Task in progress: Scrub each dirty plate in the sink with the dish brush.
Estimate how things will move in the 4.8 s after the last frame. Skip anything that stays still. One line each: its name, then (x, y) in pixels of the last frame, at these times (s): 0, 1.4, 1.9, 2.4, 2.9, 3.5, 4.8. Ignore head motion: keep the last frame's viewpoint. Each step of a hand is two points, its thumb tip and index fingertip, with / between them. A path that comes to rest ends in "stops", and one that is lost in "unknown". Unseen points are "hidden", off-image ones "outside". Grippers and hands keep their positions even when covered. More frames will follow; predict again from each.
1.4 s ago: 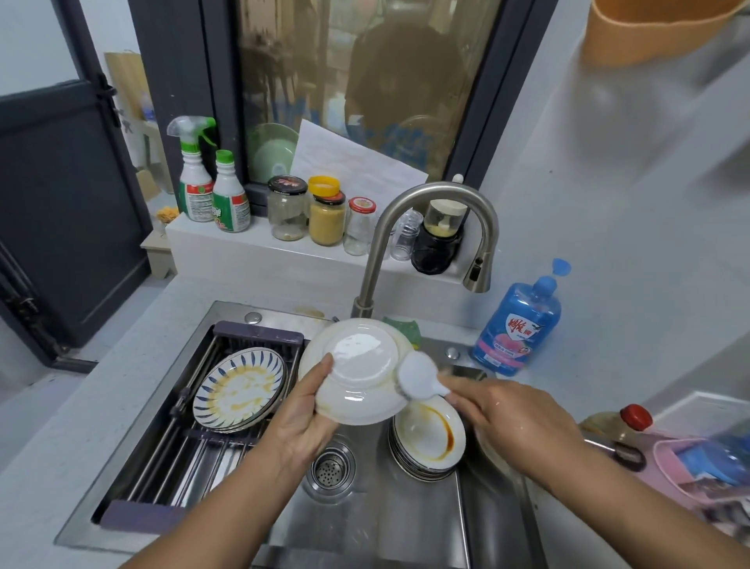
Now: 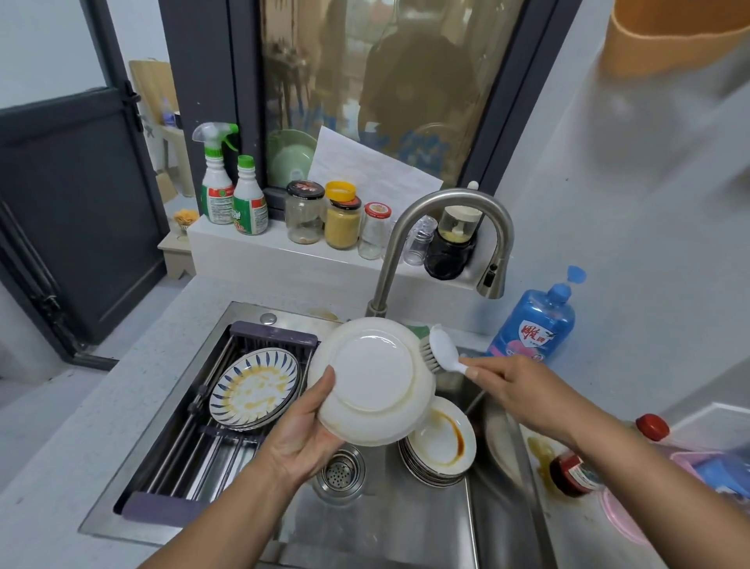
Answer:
white dish brush: (457, 366) (411, 337) (466, 376) (459, 338) (436, 391) (429, 381) (423, 418)
blue-striped white plate: (371, 381) (409, 406) (371, 350) (402, 364) (380, 383) (396, 412) (361, 427)
left hand: (346, 373)/(371, 370) (398, 411)/(405, 376) (352, 359)/(365, 341) (365, 359)/(386, 374) (356, 390)/(372, 384) (375, 414)/(374, 385) (332, 435)/(338, 443)
right hand: (468, 367)/(452, 356) (420, 337)/(404, 326) (474, 370)/(466, 379) (429, 383)/(432, 370) (425, 406)/(416, 381) (464, 396)/(433, 374) (426, 433)/(421, 434)

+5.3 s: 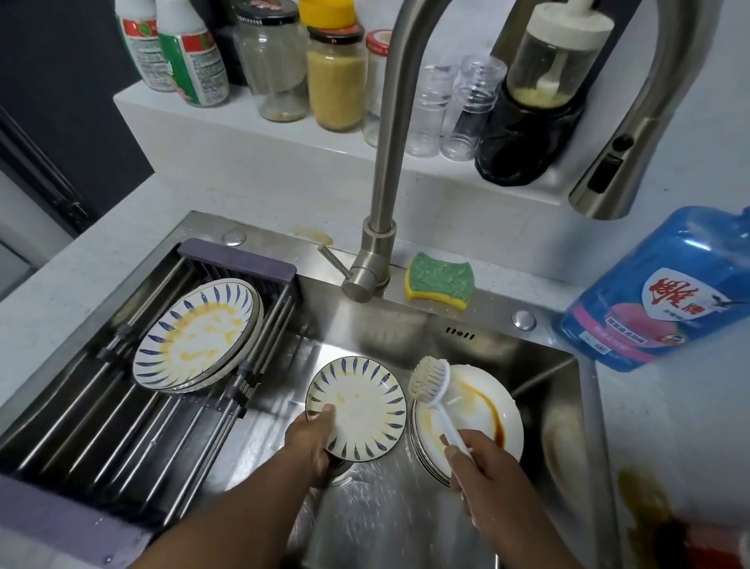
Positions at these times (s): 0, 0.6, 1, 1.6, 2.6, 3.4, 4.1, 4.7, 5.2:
white dish brush: (448, 425) (481, 419) (494, 429) (503, 436) (538, 434) (469, 392) (287, 519) outside (390, 475)
blue-striped white plate: (356, 407) (339, 400) stops
cream dark-rimmed plate: (471, 418) (471, 418) (471, 418) (468, 423) (472, 420) (402, 372) (355, 422) (348, 430) (374, 502)
left hand: (333, 408)/(333, 412) (379, 389)/(370, 392) (414, 416)/(408, 401) (427, 420)/(419, 391) (424, 413)/(426, 411) (340, 430)/(378, 361) (287, 548)/(357, 427) (282, 420)/(338, 411) (285, 442)/(362, 447)
right hand: (445, 444)/(438, 439) (475, 445)/(463, 444) (485, 451)/(474, 459) (486, 450)/(485, 467) (519, 439)/(508, 442) (480, 413)/(475, 374) (318, 559)/(287, 463) outside/(391, 541) (428, 520)/(387, 436)

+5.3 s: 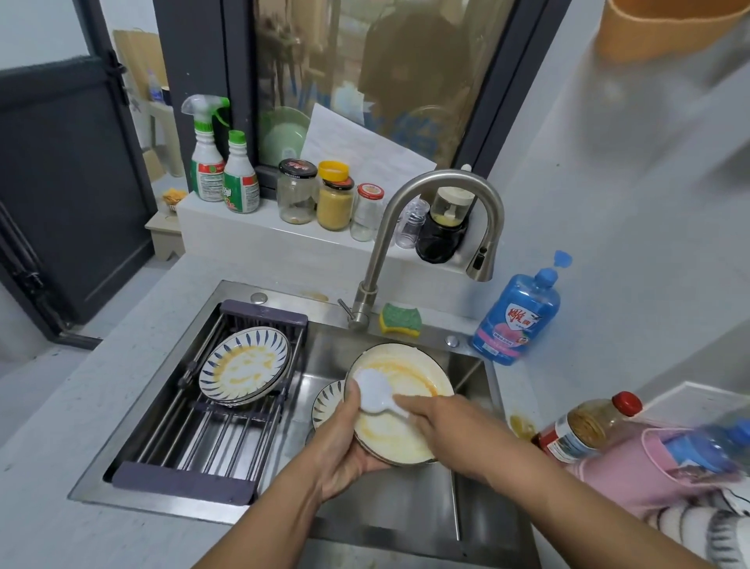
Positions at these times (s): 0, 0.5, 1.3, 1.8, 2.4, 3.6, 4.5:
white dish brush: (394, 405) (442, 390) (402, 405) (410, 405) (398, 423) (380, 384) (436, 391)
cream dark-rimmed plate: (401, 402) (391, 387) (412, 403) (410, 401) (398, 379) (400, 383) (383, 386)
left hand: (355, 379)/(394, 397) (353, 371)/(376, 375) (368, 376)/(400, 392) (357, 367)/(392, 388) (358, 363)/(370, 369) (382, 433)/(389, 385) (343, 368)/(360, 370)
right hand: (411, 411)/(388, 388) (468, 408)/(443, 391) (418, 411)/(398, 392) (428, 405)/(404, 390) (414, 424)/(397, 417) (390, 386)/(376, 385) (459, 407)/(440, 398)

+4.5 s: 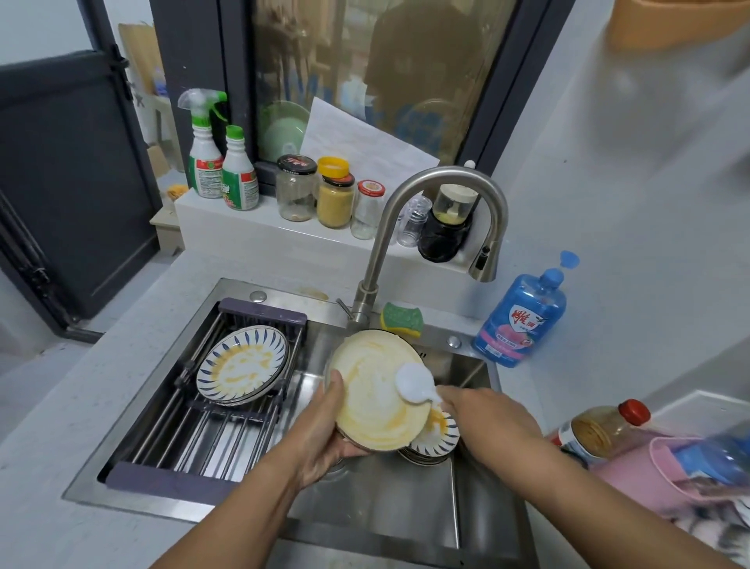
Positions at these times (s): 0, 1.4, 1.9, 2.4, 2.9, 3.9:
white dish brush: (434, 395) (455, 346) (446, 367) (447, 364) (431, 363) (450, 336)
cream dark-rimmed plate: (379, 389) (390, 373) (395, 382) (376, 394) (375, 390) (391, 389)
left hand: (338, 370)/(356, 372) (345, 350)/(367, 365) (377, 414)/(390, 382) (376, 410)/(371, 371) (373, 408)/(376, 370) (376, 406)/(377, 365)
right hand: (456, 412)/(437, 402) (434, 371)/(436, 371) (436, 341)/(429, 358) (456, 369)/(437, 349) (440, 369)/(420, 346) (425, 385)/(422, 321)

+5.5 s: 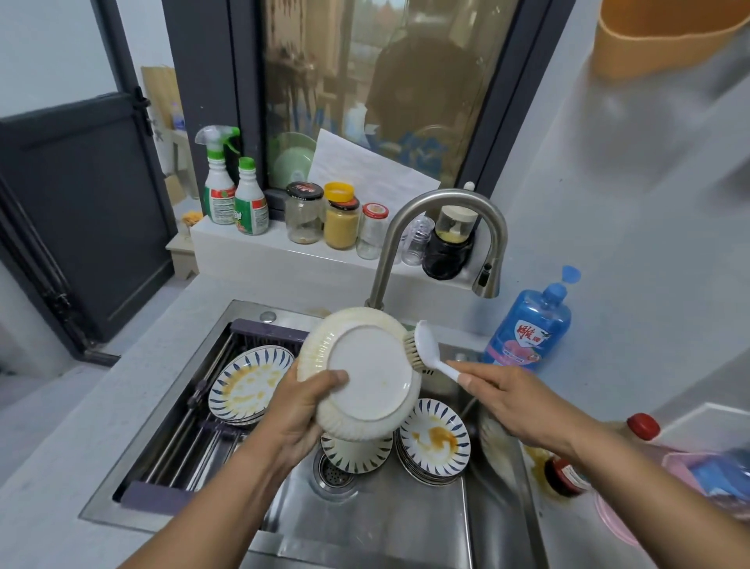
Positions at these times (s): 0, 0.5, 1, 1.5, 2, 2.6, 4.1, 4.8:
white dish brush: (446, 370) (398, 427) (454, 382) (417, 382) (443, 375) (438, 345) (392, 443) (394, 446)
cream dark-rimmed plate: (360, 373) (345, 380) (363, 373) (390, 401) (382, 384) (377, 381) (350, 428) (350, 436)
left hand: (353, 382)/(341, 354) (345, 376)/(344, 376) (354, 380)/(358, 371) (375, 378)/(383, 372) (368, 369)/(374, 356) (380, 385)/(374, 364) (358, 462)/(376, 447) (353, 473)/(375, 451)
right hand: (458, 377)/(440, 362) (408, 439)/(396, 402) (467, 391)/(451, 371) (430, 391)/(413, 370) (449, 378)/(431, 366) (448, 348)/(437, 363) (399, 447)/(400, 459) (400, 451)/(403, 465)

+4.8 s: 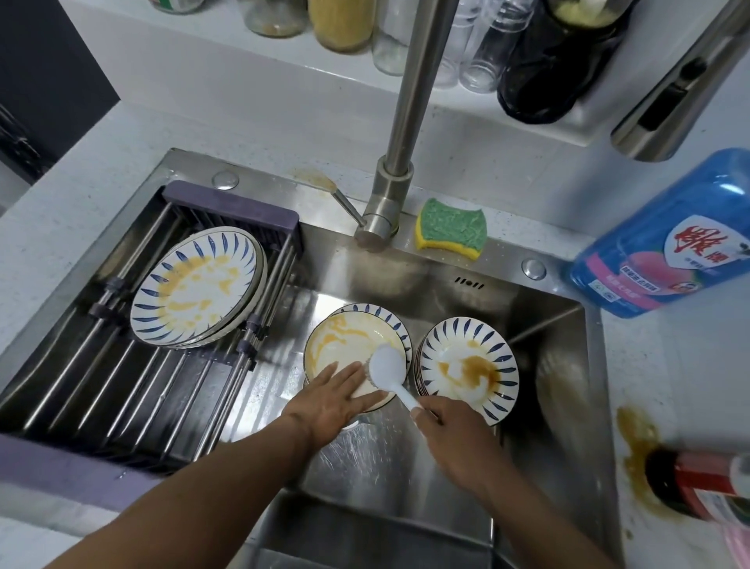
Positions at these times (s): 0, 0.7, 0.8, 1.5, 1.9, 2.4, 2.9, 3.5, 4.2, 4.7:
white dish brush: (407, 397) (459, 386) (468, 382) (500, 385) (512, 398) (432, 435) (434, 438) (558, 441) (563, 432) (537, 388)
cream dark-rimmed plate: (353, 357) (361, 343) (342, 332) stops
blue-striped plate with sauce stain: (469, 371) (469, 371) (469, 371) (468, 370) (449, 351) (433, 375) (462, 371) (425, 347) (432, 370) (437, 377)
left hand: (351, 406)/(384, 382) (393, 407)/(395, 352) (409, 373)/(399, 346) (443, 364)/(431, 363) (406, 386)/(425, 349) (378, 474)/(422, 398) (393, 528)/(459, 435) (377, 442)/(396, 384) (329, 359)/(407, 364) (403, 482)/(411, 409)
right hand: (416, 405)/(417, 428) (464, 397)/(452, 393) (471, 395)/(462, 390) (497, 399)/(485, 398) (527, 408)/(510, 385) (464, 457)/(438, 412) (465, 462)/(430, 400) (609, 486)/(549, 436) (606, 469)/(562, 417) (606, 453)/(543, 365)

